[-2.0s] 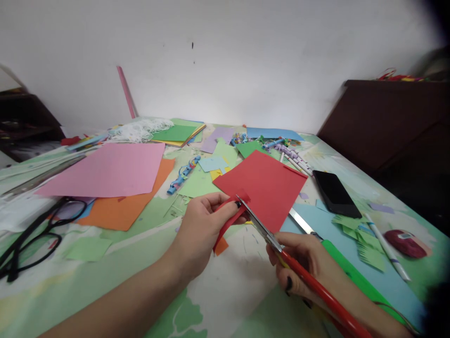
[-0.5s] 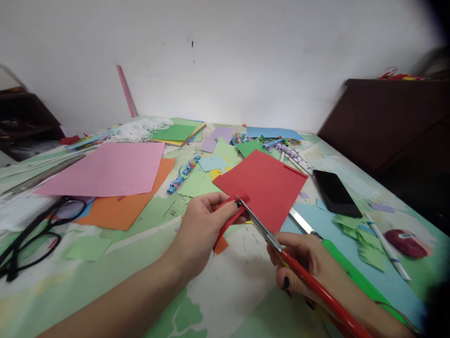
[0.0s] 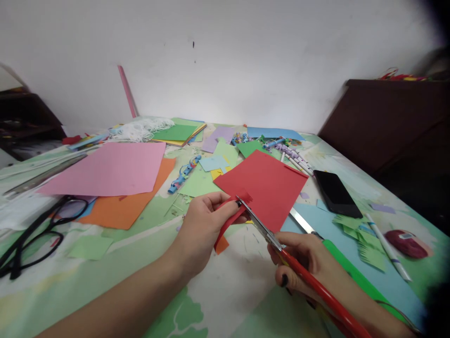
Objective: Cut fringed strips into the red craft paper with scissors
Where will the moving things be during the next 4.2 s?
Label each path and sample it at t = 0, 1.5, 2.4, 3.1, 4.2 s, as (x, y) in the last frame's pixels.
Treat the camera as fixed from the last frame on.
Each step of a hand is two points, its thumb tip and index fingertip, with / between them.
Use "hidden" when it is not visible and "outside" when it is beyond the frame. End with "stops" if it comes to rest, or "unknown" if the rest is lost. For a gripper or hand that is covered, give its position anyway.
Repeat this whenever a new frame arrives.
right hand: (267, 273)/(274, 274) (275, 284)/(284, 270) (274, 278)/(281, 270) (265, 278)/(284, 273) (265, 275)/(283, 276)

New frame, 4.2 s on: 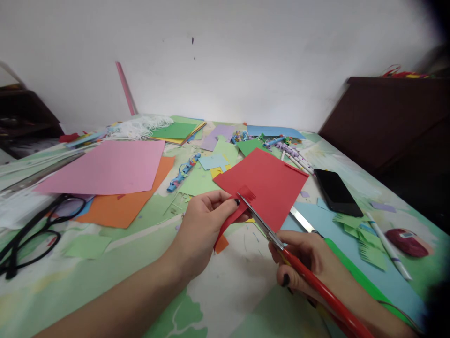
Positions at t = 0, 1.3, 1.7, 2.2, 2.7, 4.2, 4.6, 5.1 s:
right hand: (266, 275)/(283, 275) (271, 273)/(287, 273) (265, 276)/(285, 275) (269, 278)/(281, 271) (275, 282)/(283, 269) (276, 286)/(281, 268) (271, 277)/(282, 271) (265, 276)/(282, 275)

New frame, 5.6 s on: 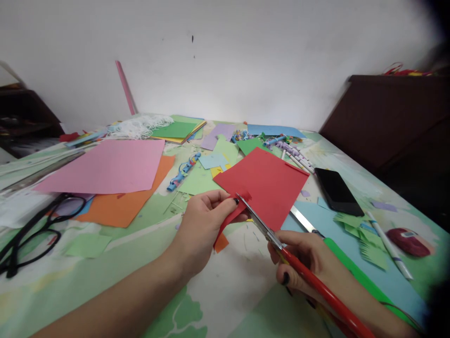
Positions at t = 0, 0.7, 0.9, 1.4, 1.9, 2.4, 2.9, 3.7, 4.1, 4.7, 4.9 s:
scissors with red and yellow handles: (287, 254) (288, 254) (288, 254) (287, 254) (286, 254) (288, 254) (287, 254) (286, 254) (294, 252) (266, 253) (283, 279)
small red paper strip: (236, 210) (236, 210) (235, 210) (235, 210) (235, 210) (236, 210) (236, 210) (236, 209) (222, 195) (240, 222) (252, 235)
left hand: (242, 198)/(242, 207) (242, 197)/(244, 206) (243, 197)/(245, 207) (242, 197)/(242, 206) (242, 197)/(242, 207) (242, 198)/(246, 208) (244, 197)/(243, 206) (244, 197)/(243, 206) (230, 185)/(230, 192) (251, 211)/(246, 222) (261, 225)/(254, 237)
right hand: (262, 276)/(280, 273) (282, 283)/(280, 268) (279, 278)/(281, 269) (264, 276)/(281, 273) (263, 273)/(281, 272) (277, 280)/(279, 266) (268, 274)/(280, 269) (265, 276)/(274, 269) (274, 275)/(279, 267) (284, 263)/(260, 250) (284, 226)/(268, 227)

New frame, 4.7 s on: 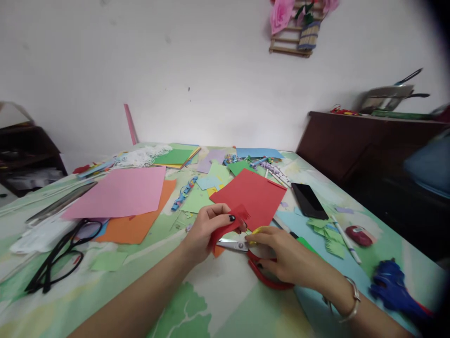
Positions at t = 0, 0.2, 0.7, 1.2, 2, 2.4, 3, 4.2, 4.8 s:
scissors with red and yellow handles: (252, 250) (261, 261) (261, 261) (261, 261) (261, 261) (261, 261) (256, 255) (267, 298) (262, 321)
small red paper strip: (231, 224) (239, 232) (252, 249) (251, 242) (251, 239) (243, 229) (224, 223) (221, 226) (222, 233)
left hand: (237, 217)/(234, 224) (244, 225)/(240, 233) (259, 245)/(256, 251) (258, 243)/(255, 252) (252, 235)/(252, 244) (249, 224)/(247, 231) (232, 216)/(228, 222) (225, 218)/(223, 232) (227, 227)/(227, 239)
right hand: (266, 258)/(249, 251) (261, 227)/(252, 229) (262, 231)/(258, 222) (258, 245)/(256, 227) (261, 247)/(255, 226) (267, 229)/(263, 215) (283, 259)/(265, 253) (263, 323)/(255, 288) outside/(249, 327)

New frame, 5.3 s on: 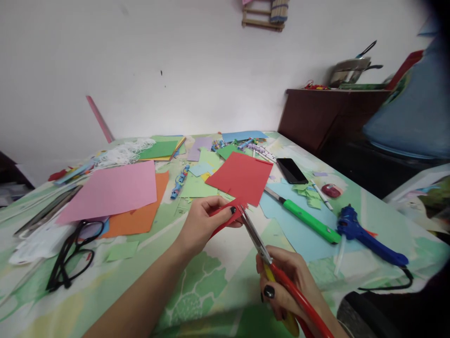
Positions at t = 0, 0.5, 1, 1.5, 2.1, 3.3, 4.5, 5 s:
right hand: (259, 291)/(263, 279) (256, 294)/(262, 284) (257, 299)/(261, 283) (257, 290)/(262, 286) (253, 286)/(261, 286) (250, 284)/(261, 285) (257, 301)/(263, 286) (259, 304)/(260, 284)

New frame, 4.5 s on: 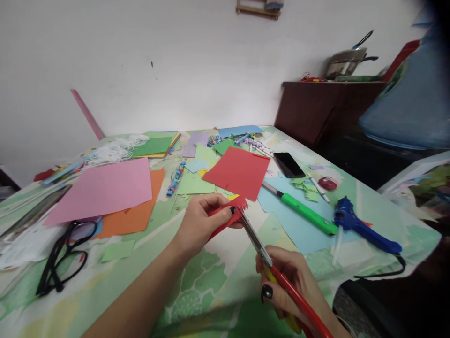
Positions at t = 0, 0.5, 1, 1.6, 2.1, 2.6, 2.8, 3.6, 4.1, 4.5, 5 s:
right hand: (258, 295)/(263, 280) (260, 298)/(261, 278) (254, 290)/(262, 281) (248, 282)/(263, 282) (250, 278)/(262, 278) (249, 279)/(265, 283) (248, 279)/(264, 282) (248, 282)/(263, 281) (264, 297)/(260, 277) (266, 297)/(260, 276) (258, 293)/(261, 279)

